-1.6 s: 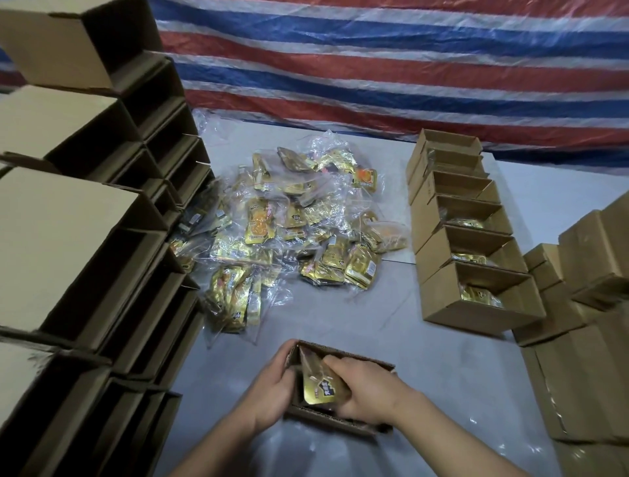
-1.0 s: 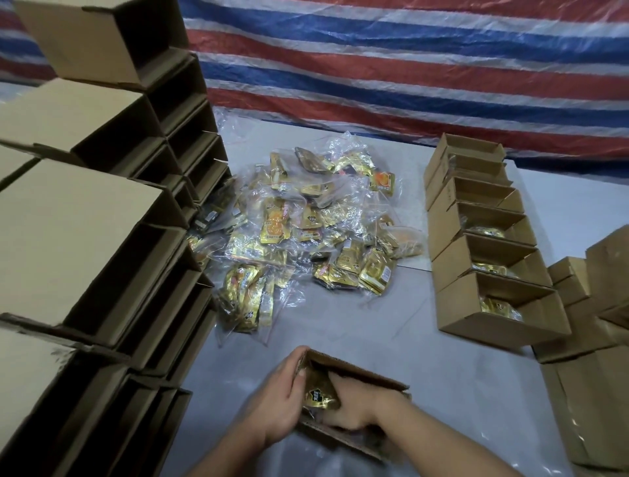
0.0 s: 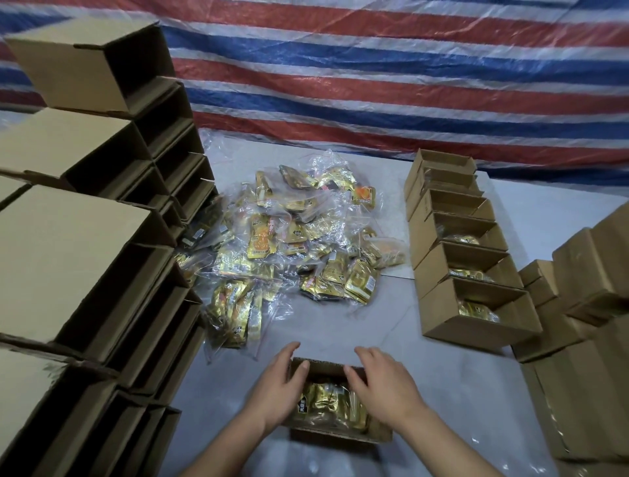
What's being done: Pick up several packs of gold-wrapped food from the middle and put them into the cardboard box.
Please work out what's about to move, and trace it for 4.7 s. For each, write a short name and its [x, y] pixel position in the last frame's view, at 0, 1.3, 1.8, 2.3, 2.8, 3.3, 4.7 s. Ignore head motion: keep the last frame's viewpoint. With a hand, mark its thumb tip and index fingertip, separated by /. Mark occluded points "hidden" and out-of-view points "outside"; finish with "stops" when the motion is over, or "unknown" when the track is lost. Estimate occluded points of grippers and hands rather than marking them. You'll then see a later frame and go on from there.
small open cardboard box: [334, 403] [331, 379] [331, 379] [331, 379] [331, 379] [335, 405] [361, 402]
clear bag of gold food packs: [259, 236] [261, 223] [283, 212] [403, 232] [386, 320] [318, 401] [484, 343]
left hand: [307, 362]/[304, 346] [272, 245]/[251, 222] [294, 230]/[272, 217] [399, 252]/[409, 224] [308, 344]/[307, 325] [297, 364]/[303, 373] [320, 361]/[327, 373]
right hand: [346, 364]/[352, 352] [362, 328]/[373, 347] [347, 281]/[344, 294] [390, 217]/[385, 205] [370, 310]/[380, 279] [315, 420]/[326, 416] [386, 396]/[409, 364]

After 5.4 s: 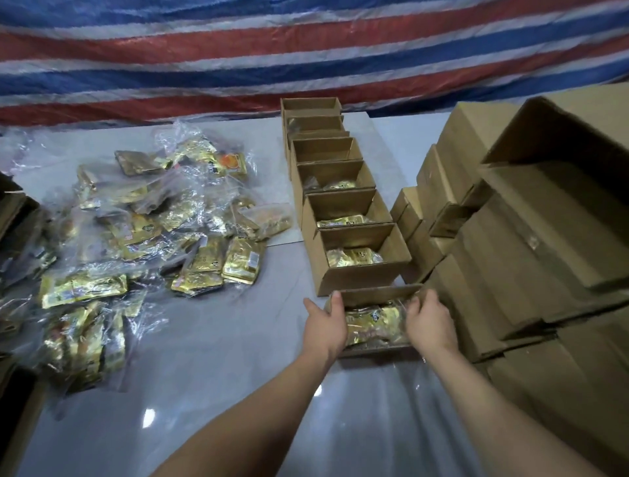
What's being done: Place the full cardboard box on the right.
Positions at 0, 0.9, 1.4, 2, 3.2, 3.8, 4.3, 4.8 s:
small open cardboard box: [374, 322] [369, 283] [368, 283] [368, 285] [357, 256] [354, 261] [360, 259] [360, 259]
left hand: [334, 292]/[304, 296] [328, 254]/[324, 260] [327, 255]/[322, 257] [334, 242]/[318, 250] [316, 213]/[311, 216] [240, 254]/[242, 261] [86, 271]/[103, 274] outside
right hand: [416, 301]/[418, 304] [407, 254]/[406, 257] [409, 256]/[404, 258] [397, 261]/[405, 248] [377, 223]/[385, 211] [364, 230]/[378, 216] [237, 227]/[246, 217] [55, 210]/[57, 202]

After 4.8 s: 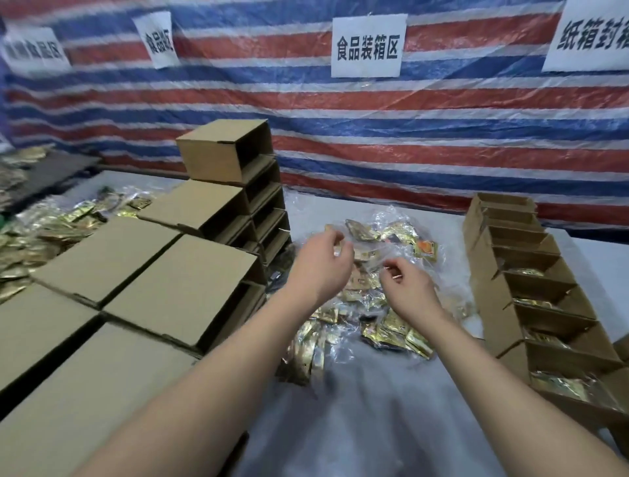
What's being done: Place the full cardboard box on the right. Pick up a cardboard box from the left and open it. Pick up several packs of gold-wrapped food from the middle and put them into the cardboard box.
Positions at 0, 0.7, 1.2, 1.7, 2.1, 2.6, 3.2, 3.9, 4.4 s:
small open cardboard box: [187, 293] [195, 283] [382, 277] [396, 434] [390, 445] [391, 444] [395, 441] [391, 425] [391, 425]
clear bag of gold food packs: [393, 325] [393, 325] [393, 325] [393, 325] [393, 325] [393, 325] [395, 318] [394, 324] [402, 340]
left hand: [349, 237]/[344, 233] [234, 268]/[230, 236] [394, 229]/[397, 229] [399, 399]/[388, 397] [391, 406]/[377, 402] [388, 406]/[374, 404] [386, 407]/[367, 409] [378, 371]/[368, 375] [399, 297]/[414, 330]
right hand: [382, 268]/[378, 263] [305, 260]/[305, 243] [420, 237]/[416, 234] [440, 419]/[440, 422] [419, 428]/[426, 429] [418, 426]/[427, 431] [395, 313]/[411, 312] [380, 327]/[403, 311] [402, 338]/[405, 326]

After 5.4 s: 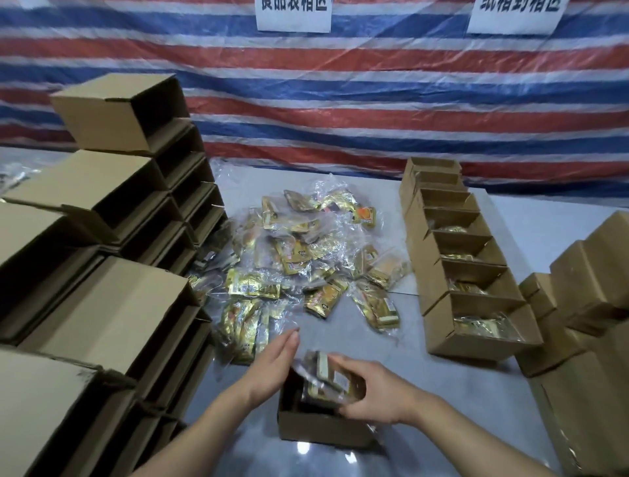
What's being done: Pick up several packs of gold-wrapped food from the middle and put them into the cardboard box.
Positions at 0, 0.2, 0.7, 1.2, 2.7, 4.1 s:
small open cardboard box: [327, 408] [339, 420] [340, 429] [342, 433] [337, 419] [338, 469]
clear bag of gold food packs: [329, 381] [320, 421] [318, 433] [335, 427] [337, 436] [337, 436]
clear bag of gold food packs: [325, 296] [325, 296] [325, 296] [325, 296] [318, 287] [395, 355]
left hand: [300, 333]/[302, 323] [299, 372]/[309, 379] [294, 374]/[300, 394] [299, 377]/[301, 397] [315, 295]/[315, 288] [370, 303]/[358, 286]
right hand: [339, 411]/[321, 358] [334, 441]/[313, 409] [326, 452]/[318, 404] [309, 429]/[314, 438] [371, 376]/[374, 392] [377, 368]/[365, 323]

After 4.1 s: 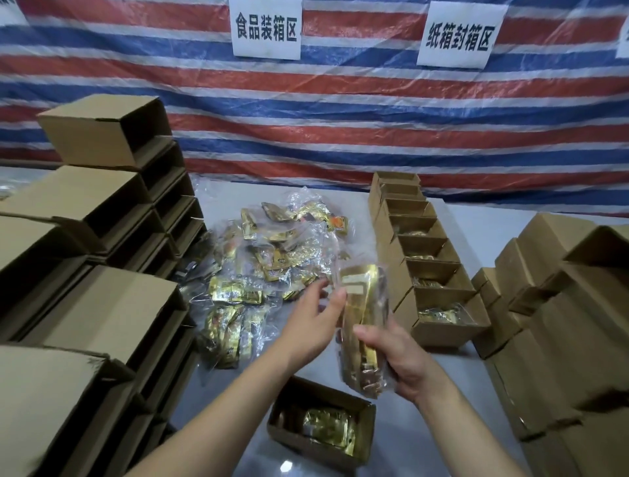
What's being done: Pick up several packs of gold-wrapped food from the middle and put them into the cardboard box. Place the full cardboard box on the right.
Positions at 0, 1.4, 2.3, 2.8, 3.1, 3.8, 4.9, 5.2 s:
small open cardboard box: [322, 423] [328, 410] [458, 381] [453, 341] stops
clear bag of gold food packs: [364, 325] [328, 407] [452, 340] stops
left hand: [343, 287]/[333, 279] [291, 379]/[292, 375] [419, 347]/[395, 351] [423, 314]/[418, 318] [426, 312]/[416, 314] [347, 276]/[345, 277] [118, 110]/[87, 91] [137, 135]/[114, 116]
right hand: [350, 336]/[340, 306] [305, 403]/[313, 418] [486, 380]/[489, 375] [477, 337]/[478, 336] [476, 333]/[480, 336] [405, 305]/[408, 301] [161, 142]/[172, 130] [170, 140]/[180, 125]

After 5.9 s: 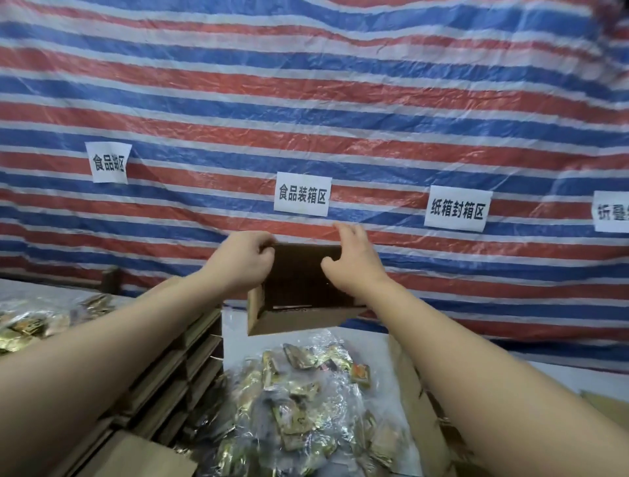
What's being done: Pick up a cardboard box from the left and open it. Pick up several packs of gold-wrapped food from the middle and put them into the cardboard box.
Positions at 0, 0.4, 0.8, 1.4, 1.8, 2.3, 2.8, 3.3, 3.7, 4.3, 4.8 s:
small open cardboard box: [307, 288] [402, 471] outside outside outside outside outside outside outside outside outside
clear bag of gold food packs: outside outside outside outside outside outside outside [377, 471] outside outside outside
left hand: [270, 242]/[280, 245] [361, 405]/[370, 412] outside outside outside outside/[398, 466] outside [396, 426]/[385, 426] [416, 460]/[395, 476] outside outside
right hand: [324, 255]/[333, 219] [426, 427]/[425, 432] outside outside outside outside outside [392, 457]/[390, 435] outside outside outside

